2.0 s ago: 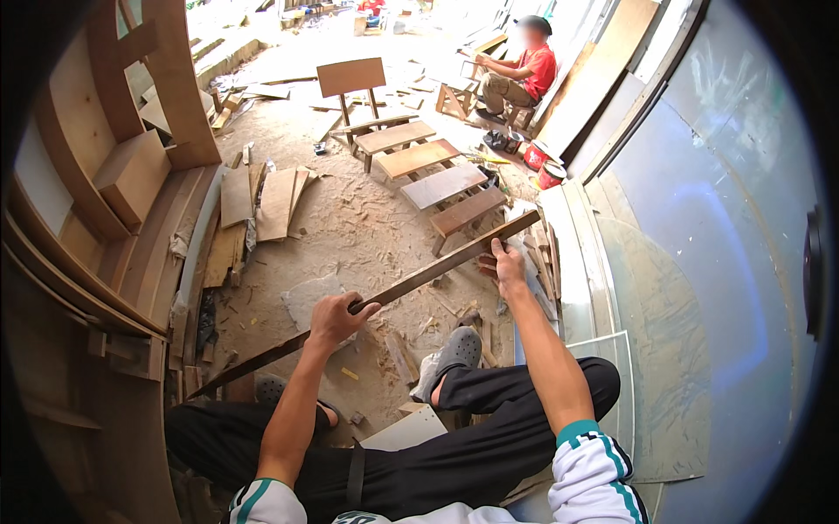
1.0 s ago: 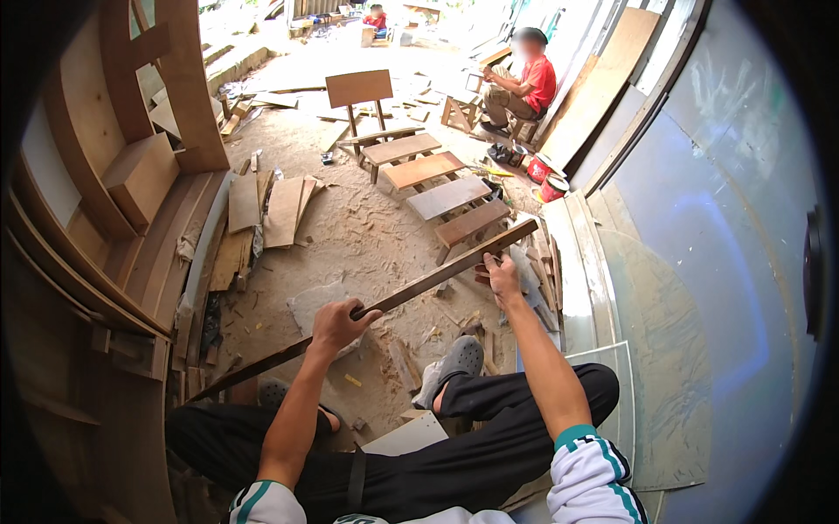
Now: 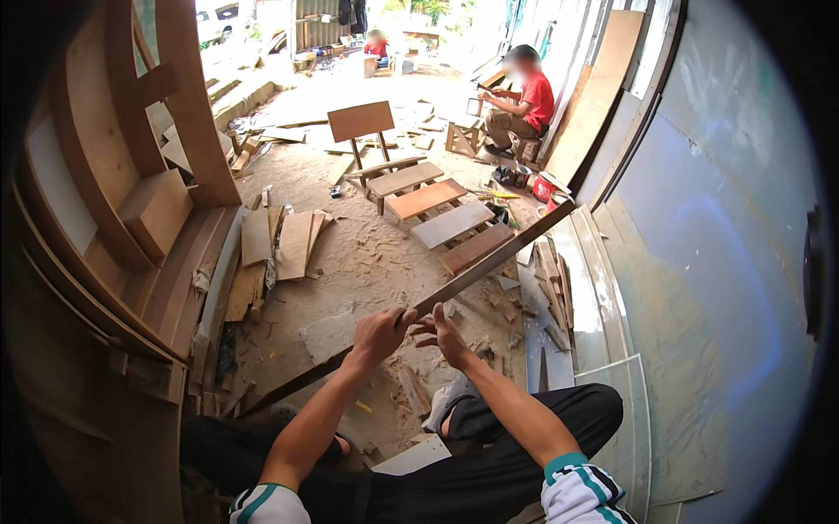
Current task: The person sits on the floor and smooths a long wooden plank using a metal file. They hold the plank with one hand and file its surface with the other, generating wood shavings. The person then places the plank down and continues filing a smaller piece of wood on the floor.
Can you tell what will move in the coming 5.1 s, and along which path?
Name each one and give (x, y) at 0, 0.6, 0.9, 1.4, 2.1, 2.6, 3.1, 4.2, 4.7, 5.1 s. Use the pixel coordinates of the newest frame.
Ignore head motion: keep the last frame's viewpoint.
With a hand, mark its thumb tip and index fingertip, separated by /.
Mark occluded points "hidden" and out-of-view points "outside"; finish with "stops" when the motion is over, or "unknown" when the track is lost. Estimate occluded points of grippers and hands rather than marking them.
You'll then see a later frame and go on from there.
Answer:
long dark wooden plank: (417, 312) (508, 250) (560, 212) (372, 202) (431, 288) (438, 289) (423, 287) (439, 298) (431, 280) (424, 271)
left hand: (414, 314)/(405, 315) (479, 263)/(468, 270) (468, 226)/(458, 222) (362, 179)/(357, 167) (374, 262)/(379, 274) (373, 271)/(390, 275) (361, 273)/(375, 281) (380, 273)/(393, 283) (327, 276)/(347, 290) (347, 286)/(358, 289)
right hand: (441, 303)/(417, 308) (508, 247)/(488, 246) (552, 219)/(531, 217) (384, 233)/(392, 215) (418, 291)/(429, 278) (412, 294)/(415, 287) (398, 301)/(407, 290) (421, 298)/(436, 296) (397, 276)/(421, 280) (391, 279)/(404, 270)

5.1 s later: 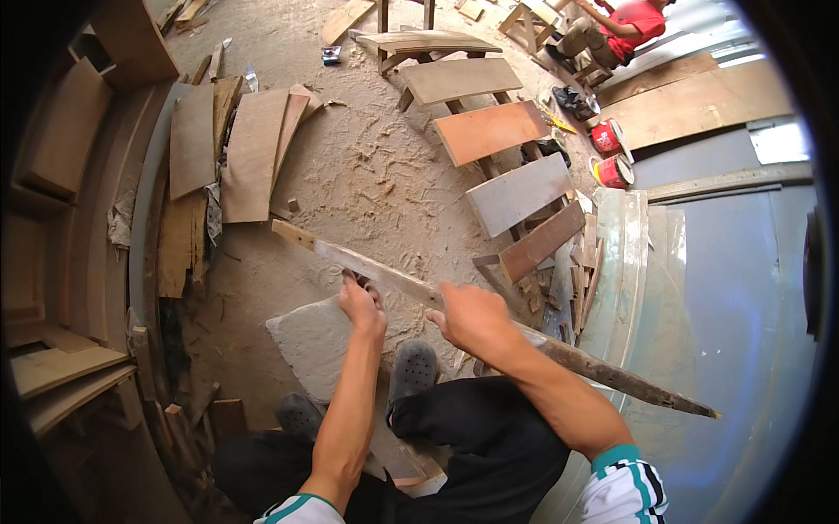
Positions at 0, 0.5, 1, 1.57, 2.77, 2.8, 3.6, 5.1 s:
long dark wooden plank: (488, 324) (490, 395) (633, 261) (625, 86) (522, 13) (521, 13) (541, 37) (544, 41)
left hand: (339, 267)/(356, 272) (315, 385)/(329, 403) (411, 181)/(420, 202) (321, 119)/(325, 145) (364, 115)/(364, 121) (365, 117)/(365, 121) (369, 136)/(375, 136) (396, 134)/(395, 132)
right hand: (431, 320)/(451, 301) (450, 379)/(462, 369) (627, 263)/(632, 261) (585, 75)/(584, 76) (481, 25)/(496, 23) (478, 26)/(493, 24) (477, 39)/(478, 32) (437, 72)/(445, 81)

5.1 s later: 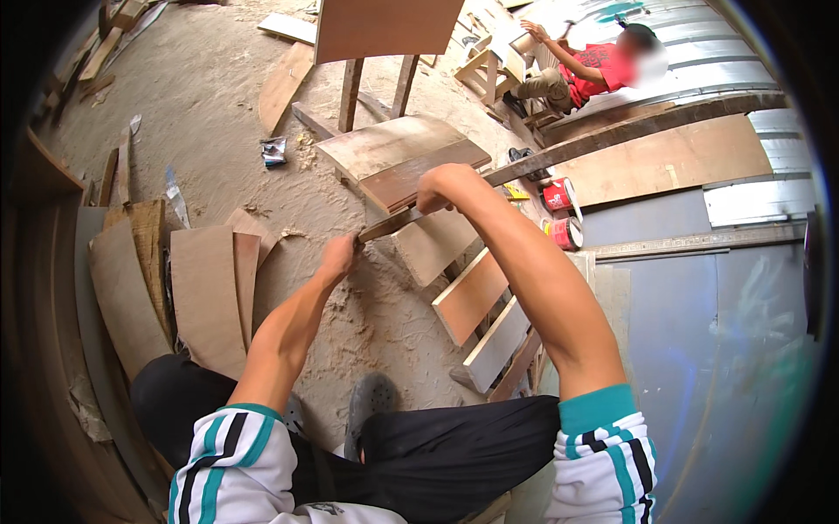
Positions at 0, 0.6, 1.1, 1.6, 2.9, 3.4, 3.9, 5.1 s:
long dark wooden plank: (557, 155) (566, 154) (569, 160) (568, 150) (531, 75) (490, 46) (504, 50) (531, 87)
left hand: (363, 245)/(360, 239) (361, 245)/(358, 240) (359, 243)/(358, 242) (357, 243)/(353, 234) (450, 186)/(434, 169) (438, 195)/(418, 183) (433, 197)/(421, 179) (416, 170)/(412, 176)
right hand: (436, 208)/(438, 209) (421, 213)/(431, 217) (423, 217)/(432, 217) (419, 213)/(429, 201) (437, 242)/(432, 233) (434, 212)/(425, 205) (426, 212)/(415, 204) (401, 208)/(404, 193)

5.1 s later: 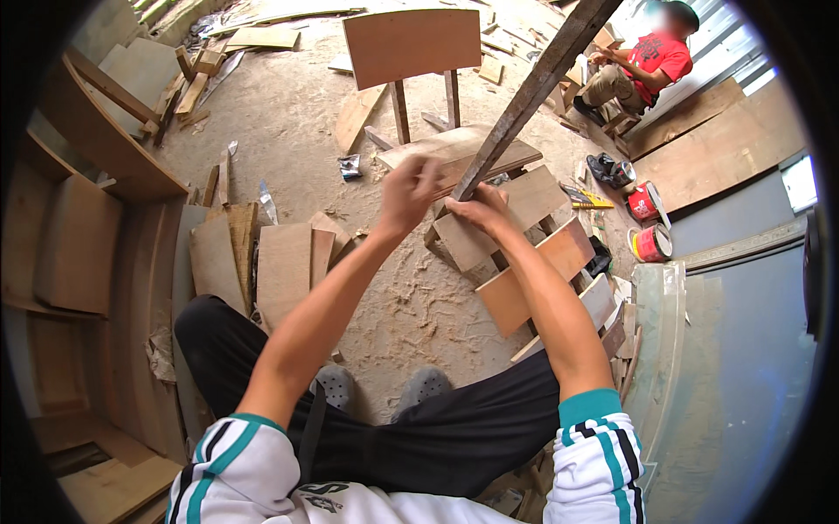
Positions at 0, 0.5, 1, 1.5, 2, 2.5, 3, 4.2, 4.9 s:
long dark wooden plank: (548, 72) (541, 66) (559, 99) (571, 81) (585, 75) (596, 79) (592, 72) (589, 104) (592, 101)
left hand: (437, 160)/(440, 168) (409, 201)/(427, 212) (439, 214)/(437, 240) (437, 212)/(439, 237) (439, 212)/(440, 236) (445, 215)/(446, 242) (441, 213)/(444, 238) (432, 247)/(432, 240) (425, 248)/(424, 245)
right hand: (447, 203)/(455, 192) (423, 188)/(436, 192) (483, 217)/(478, 203) (435, 211)/(451, 204) (450, 210)/(468, 207) (460, 221)/(471, 210) (446, 207)/(465, 207) (453, 206)/(463, 200) (450, 205)/(460, 200)

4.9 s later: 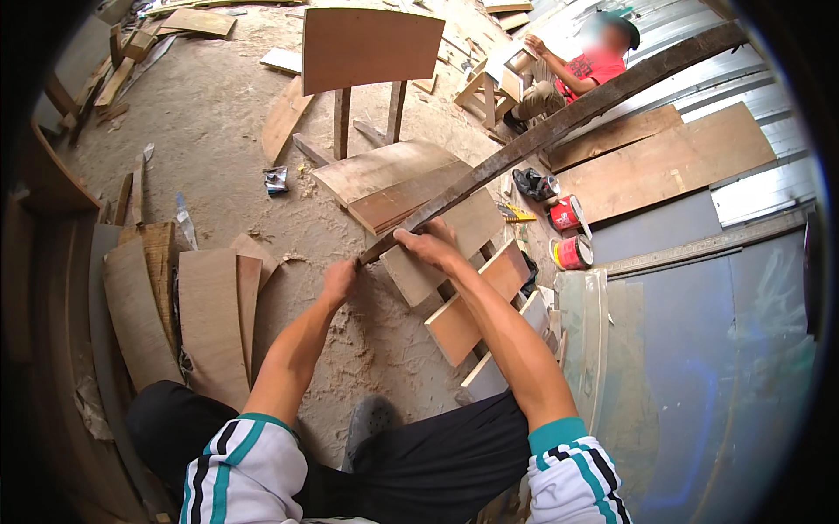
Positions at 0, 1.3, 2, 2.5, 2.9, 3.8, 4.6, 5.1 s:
long dark wooden plank: (548, 132) (566, 135) (564, 138) (563, 135) (562, 138) (563, 139) (563, 145) (562, 147)
left hand: (356, 270)/(355, 267) (381, 264)/(369, 261) (378, 266)/(367, 265) (369, 260)/(364, 259) stops

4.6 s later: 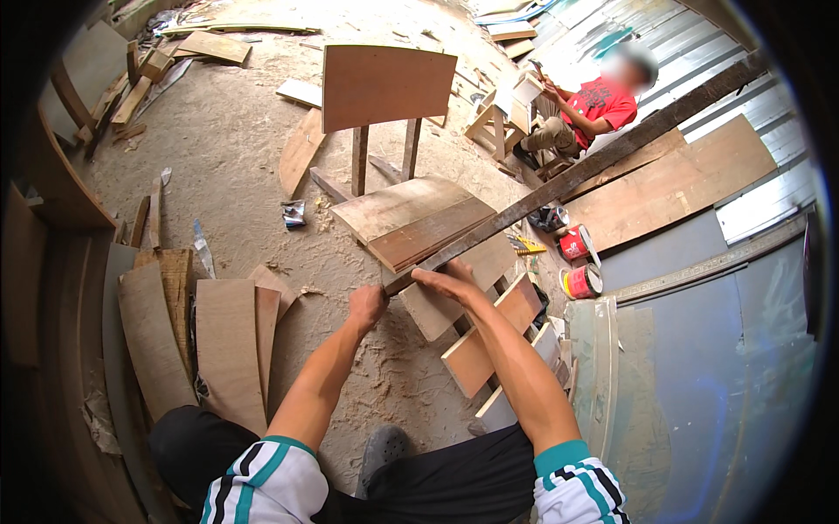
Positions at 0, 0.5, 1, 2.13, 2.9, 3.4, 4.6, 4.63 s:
long dark wooden plank: (570, 177) (570, 178) (557, 147) (556, 190) (537, 320) (538, 394) (513, 385) (514, 385)
left hand: (388, 296)/(380, 296) (386, 295)/(380, 296) (384, 294)/(377, 296) (378, 302)/(370, 296) (339, 299)/(319, 278) (371, 264)/(337, 253) (329, 267)/(334, 251) (331, 266)/(337, 249)
right hand: (416, 275)/(424, 274) (413, 277)/(419, 262) (405, 272)/(415, 258) (415, 274)/(419, 262) (462, 341)/(454, 311) (495, 401)/(501, 358) (506, 379)/(508, 346) (500, 379)/(498, 349)

